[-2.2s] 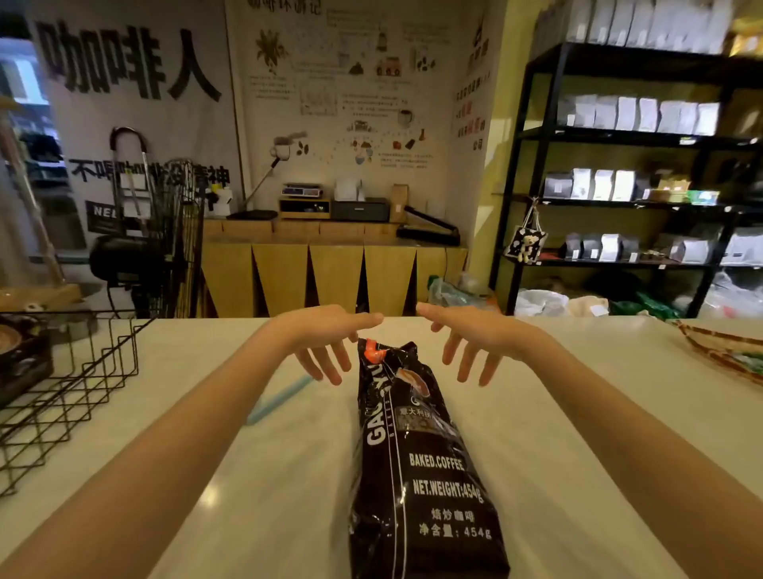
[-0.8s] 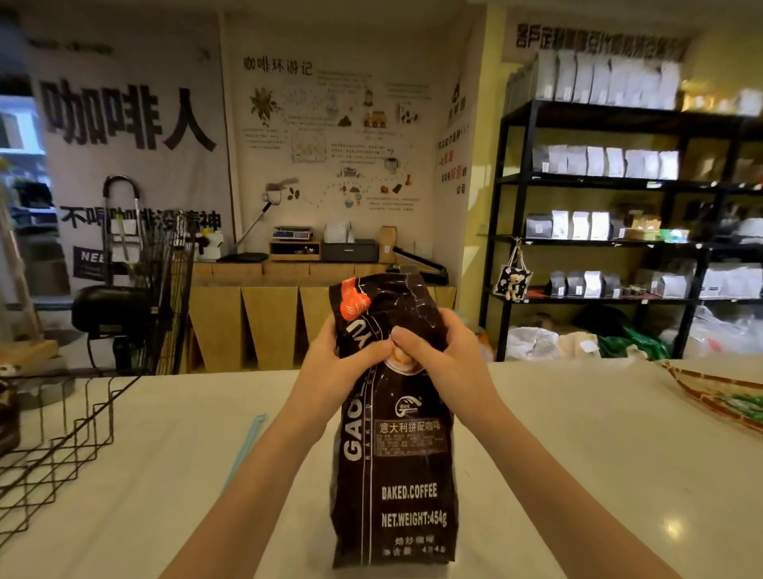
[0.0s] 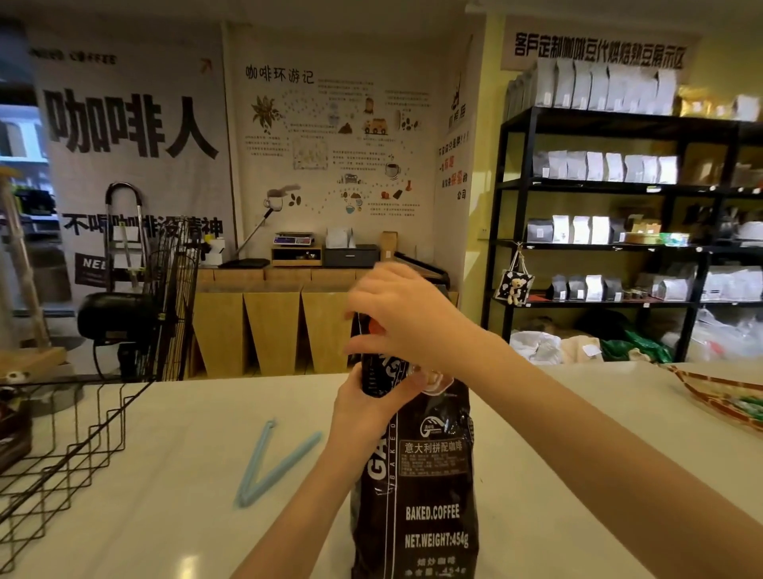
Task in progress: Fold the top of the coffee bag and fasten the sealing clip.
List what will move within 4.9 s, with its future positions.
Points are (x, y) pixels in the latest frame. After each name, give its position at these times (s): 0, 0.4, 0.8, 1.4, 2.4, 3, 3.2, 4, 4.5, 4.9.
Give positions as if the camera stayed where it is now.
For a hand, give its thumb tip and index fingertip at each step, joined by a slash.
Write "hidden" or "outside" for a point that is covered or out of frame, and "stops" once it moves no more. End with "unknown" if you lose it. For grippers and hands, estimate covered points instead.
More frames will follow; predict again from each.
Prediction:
dark brown coffee bag: (415, 444) (417, 443) (427, 434) (425, 435) (423, 434) (422, 432) (419, 427) (422, 416) (425, 424) (427, 424)
left hand: (435, 374)/(405, 355) (435, 379)/(412, 365) (439, 383)/(427, 366) (432, 376)/(427, 370) (429, 380)/(423, 351) (426, 352)/(426, 346) (420, 347)/(415, 341) (419, 323)/(369, 276) (492, 293)/(451, 309) (479, 295)/(451, 316)
right hand: (334, 345)/(342, 311) (323, 295)/(362, 307) (364, 269)/(385, 292) (362, 292)/(386, 309) (389, 278)/(407, 307) (451, 262)/(439, 284) (443, 324)/(427, 342) (442, 361)/(427, 354) (446, 348)/(428, 360) (452, 348)/(428, 361)

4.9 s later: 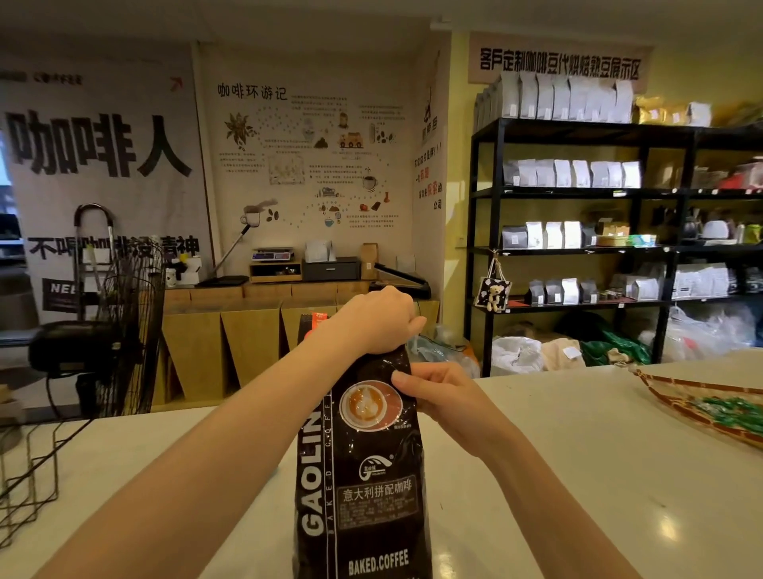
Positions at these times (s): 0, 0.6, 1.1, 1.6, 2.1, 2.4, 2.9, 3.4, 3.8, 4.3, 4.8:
dark brown coffee bag: (362, 460) (363, 459) (362, 459) (339, 472) (333, 480) (332, 485) (331, 483) (333, 485) (335, 489) (337, 493) (339, 496)
left hand: (427, 314)/(397, 338) (439, 303)/(404, 331) (320, 365)/(306, 313) (302, 360)/(315, 340) (318, 394)/(317, 359) (312, 386)/(315, 379) (308, 373)/(321, 366) (308, 366)/(325, 382) (313, 366)/(326, 383) (315, 369)/(335, 379) (310, 367)/(334, 384)
right hand: (390, 375)/(370, 389) (391, 355)/(376, 375) (396, 353)/(405, 307) (363, 372)/(357, 332) (361, 379)/(348, 354) (363, 379)/(352, 368) (359, 374)/(344, 367) (362, 374)/(349, 378) (362, 376)/(352, 381) (357, 370)/(349, 376) (360, 368)/(349, 380)

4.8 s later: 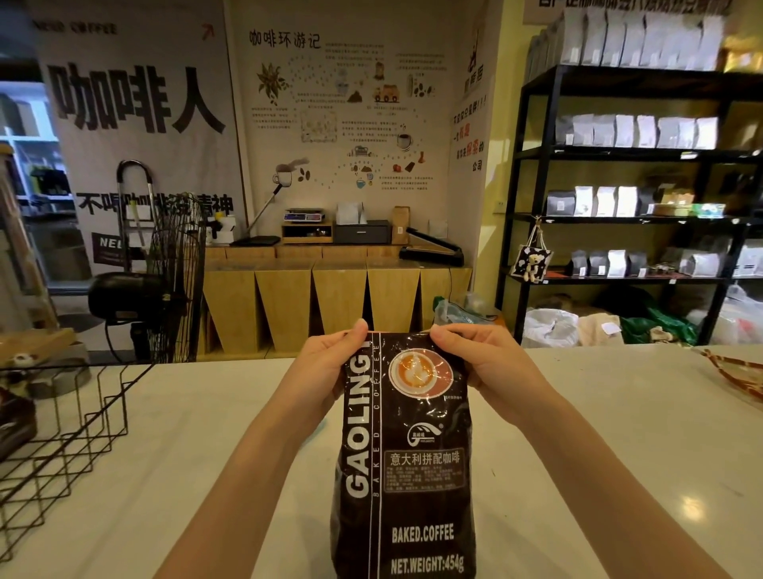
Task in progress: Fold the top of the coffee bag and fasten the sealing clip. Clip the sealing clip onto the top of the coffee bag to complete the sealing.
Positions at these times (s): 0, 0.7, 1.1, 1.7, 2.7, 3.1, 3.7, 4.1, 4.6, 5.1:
light blue sealing clip: hidden (277, 460) (301, 398) (379, 349) (407, 348) (415, 349) (410, 360) (417, 357) stops
left hand: (373, 326)/(396, 345) (269, 486)/(253, 458) (291, 412)/(292, 408) (339, 363)/(356, 359) (361, 346)/(373, 340) (374, 351)/(384, 350) (370, 353)/(378, 346) (373, 352)/(380, 345) (376, 350)/(379, 345) (379, 347)/(393, 321)
right hand: (426, 330)/(413, 341) (427, 331)/(413, 339) (429, 332)/(417, 342) (431, 333)/(420, 338) (431, 331)/(420, 339) (430, 331)/(418, 342) (439, 345)/(413, 339) (441, 352)/(412, 327) (449, 355)/(430, 331) (445, 360)/(445, 331)

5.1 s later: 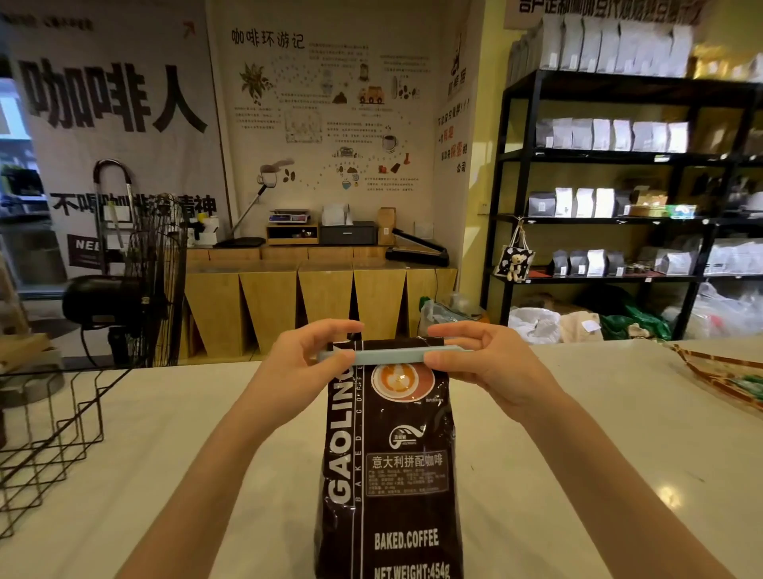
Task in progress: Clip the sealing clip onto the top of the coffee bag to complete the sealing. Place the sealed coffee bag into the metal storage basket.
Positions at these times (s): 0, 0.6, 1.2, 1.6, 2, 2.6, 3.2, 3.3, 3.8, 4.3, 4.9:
dark brown coffee bag: (389, 466) (394, 487) (391, 486) (392, 489) (390, 486) (350, 467) outside outside outside outside outside
light blue sealing clip: (392, 356) (419, 362) (413, 361) (407, 362) (394, 361) (337, 348) outside outside outside outside outside
left hand: (357, 346)/(371, 321) (443, 364)/(445, 350) (437, 362)/(435, 336) (435, 366)/(434, 319) (379, 545)/(349, 414) (338, 503)/(307, 427) outside outside outside outside outside
right hand: (423, 358)/(423, 330) (457, 374)/(440, 344) (451, 360)/(454, 343) (450, 367)/(446, 347) (453, 366)/(438, 347) (389, 498)/(379, 447) (9, 373)/(14, 338) outside outside outside outside

